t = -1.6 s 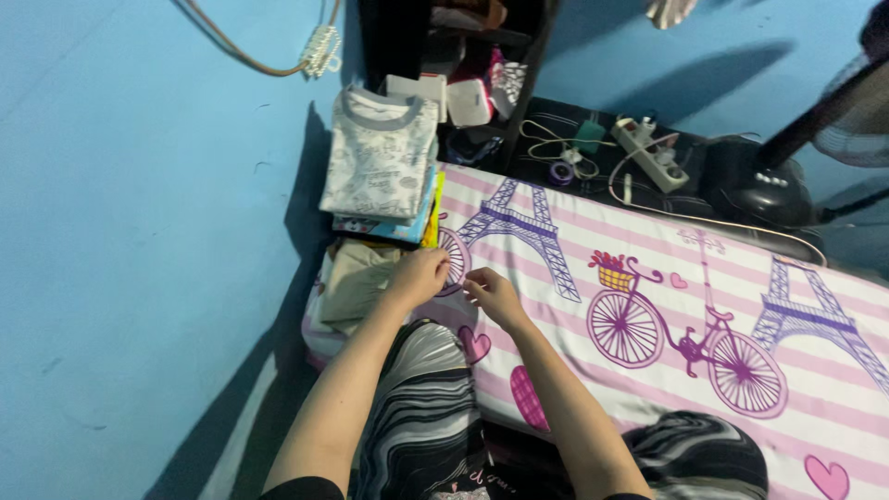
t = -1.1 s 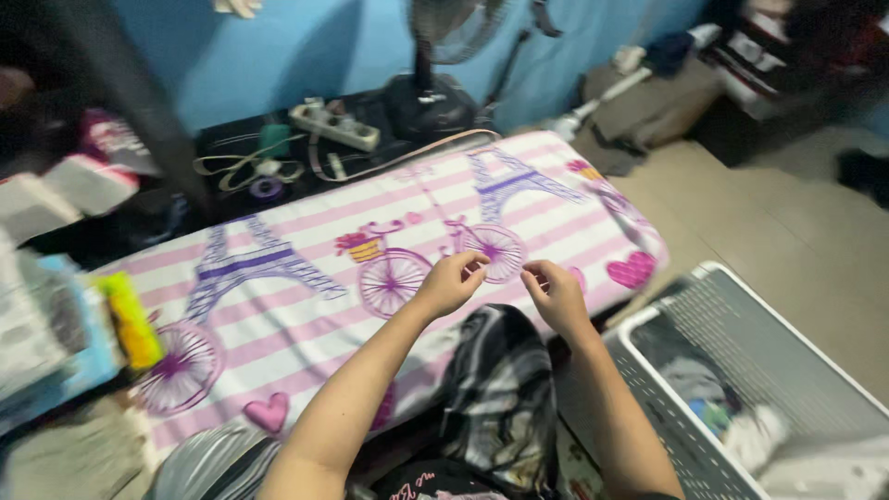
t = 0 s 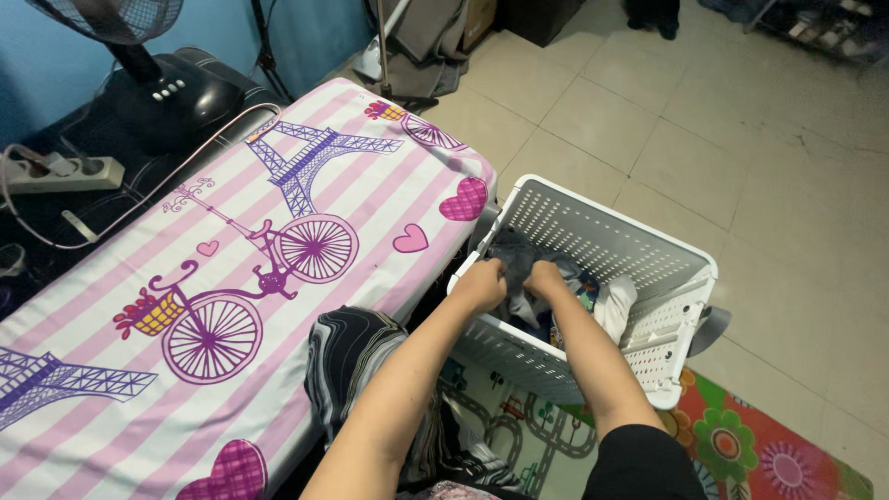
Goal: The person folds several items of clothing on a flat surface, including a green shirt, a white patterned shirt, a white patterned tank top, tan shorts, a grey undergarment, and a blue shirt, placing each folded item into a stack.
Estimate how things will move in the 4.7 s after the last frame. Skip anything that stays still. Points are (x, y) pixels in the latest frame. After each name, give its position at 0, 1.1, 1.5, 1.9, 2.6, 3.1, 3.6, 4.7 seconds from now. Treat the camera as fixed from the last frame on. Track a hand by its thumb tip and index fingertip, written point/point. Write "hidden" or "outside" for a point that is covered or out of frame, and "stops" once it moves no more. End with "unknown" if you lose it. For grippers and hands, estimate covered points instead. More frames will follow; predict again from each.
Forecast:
grey shorts: (515, 261) (271, 270) (164, 416) (151, 446) (150, 432) (144, 442) (141, 433) (30, 434)
left hand: (501, 278)/(502, 271) (253, 284)/(288, 264) (150, 430)/(147, 409) (138, 442)/(134, 434) (119, 441)/(94, 414) (131, 437)/(111, 405) (96, 426)/(98, 420) outside
right hand: (521, 283)/(534, 277) (331, 190)/(328, 198) (193, 362)/(206, 359) (193, 401)/(171, 380) (202, 346)/(184, 326) (180, 413)/(169, 394) (192, 367)/(198, 349) (59, 275)/(60, 256)

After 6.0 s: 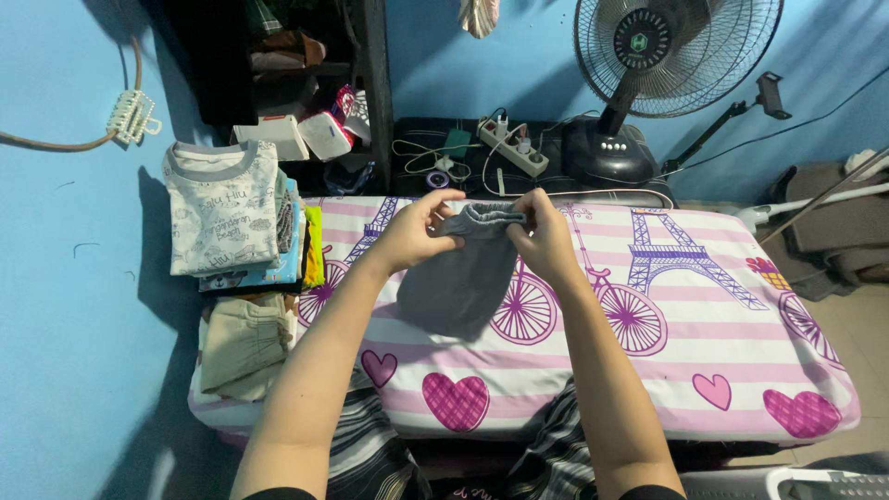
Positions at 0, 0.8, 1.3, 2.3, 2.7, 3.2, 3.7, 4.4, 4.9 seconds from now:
grey shorts: (461, 271) (488, 218) (446, 304) (451, 324) (450, 321) (449, 315) (453, 294) (449, 310) (452, 306)
left hand: (461, 247)/(465, 202) (454, 215)/(460, 200) (428, 367)/(433, 350) (445, 320)/(437, 301) (434, 315)/(405, 283) (438, 315)/(434, 310) (436, 297)/(418, 258) (437, 322)/(421, 311) (432, 306)/(419, 294)
right hand: (511, 225)/(519, 211) (522, 209)/(526, 186) (490, 357)/(478, 342) (475, 313)/(479, 294) (475, 309)/(489, 300) (466, 311)/(468, 312) (478, 297)/(494, 262) (460, 296)/(474, 282) (470, 276)/(485, 260)

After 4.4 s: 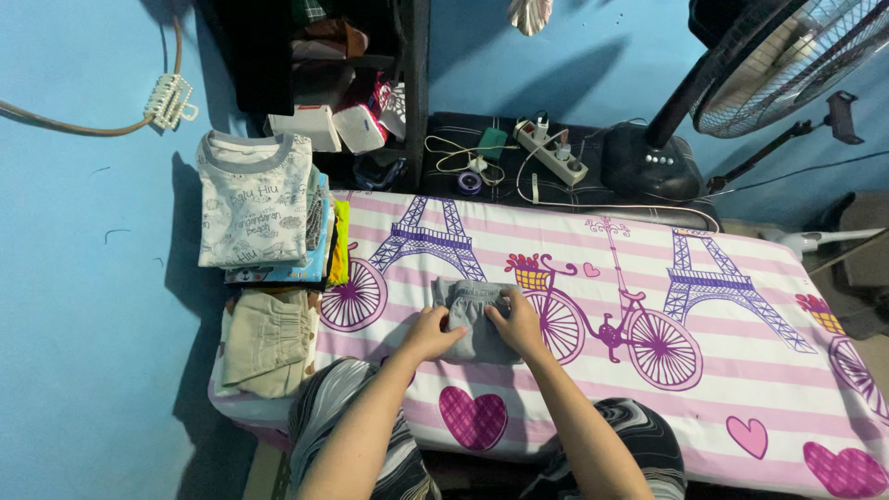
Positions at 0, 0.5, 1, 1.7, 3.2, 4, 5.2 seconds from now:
grey shorts: (475, 321) (478, 317) (482, 315) (475, 316) (282, 329) (285, 331) hidden
left hand: (462, 332)/(446, 319) (459, 316)/(445, 301) (459, 318)/(449, 314) (460, 311)/(440, 301) (255, 309)/(245, 281) (265, 304)/(253, 300) outside
right hand: (489, 308)/(503, 295) (499, 287)/(516, 271) (499, 279)/(505, 268) (493, 291)/(515, 291) (325, 294)/(322, 277) (325, 304)/(331, 290) outside

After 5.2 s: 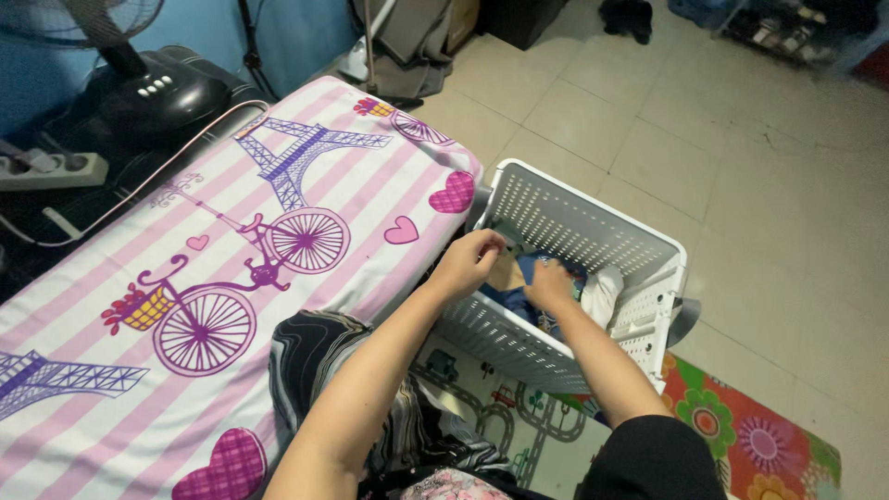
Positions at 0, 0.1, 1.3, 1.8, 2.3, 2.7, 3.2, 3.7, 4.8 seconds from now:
blue printed T-shirt: (528, 289) (541, 291) (509, 224) (366, 242) (164, 337) outside (99, 391) (155, 368) (141, 372)
left hand: (496, 252)/(501, 245) (502, 257)/(507, 252) (501, 302)/(487, 278) (266, 239)/(277, 238) (36, 411)/(39, 392) outside outside (66, 467)/(29, 486) (48, 471)/(40, 487)
right hand: (528, 287)/(540, 267) (499, 310)/(513, 284) (539, 166)/(540, 167) (391, 130)/(396, 114) (128, 175)/(139, 182) (5, 113)/outside (220, 327)/(217, 307) (216, 285)/(247, 275) (209, 291)/(250, 277)

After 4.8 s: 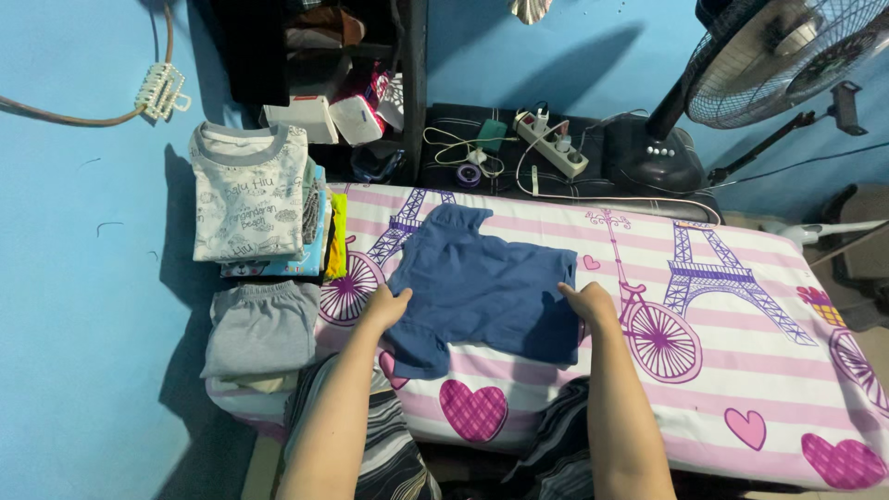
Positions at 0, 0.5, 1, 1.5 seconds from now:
blue printed T-shirt: (482, 290) (481, 287) (476, 286) (486, 225)
left hand: (410, 291)/(392, 290) (419, 295)/(423, 287) (397, 276)/(411, 276) (391, 190)/(402, 188)
right hand: (559, 288)/(583, 304) (547, 309)/(557, 313) (551, 292)/(550, 294) (593, 207)/(584, 207)

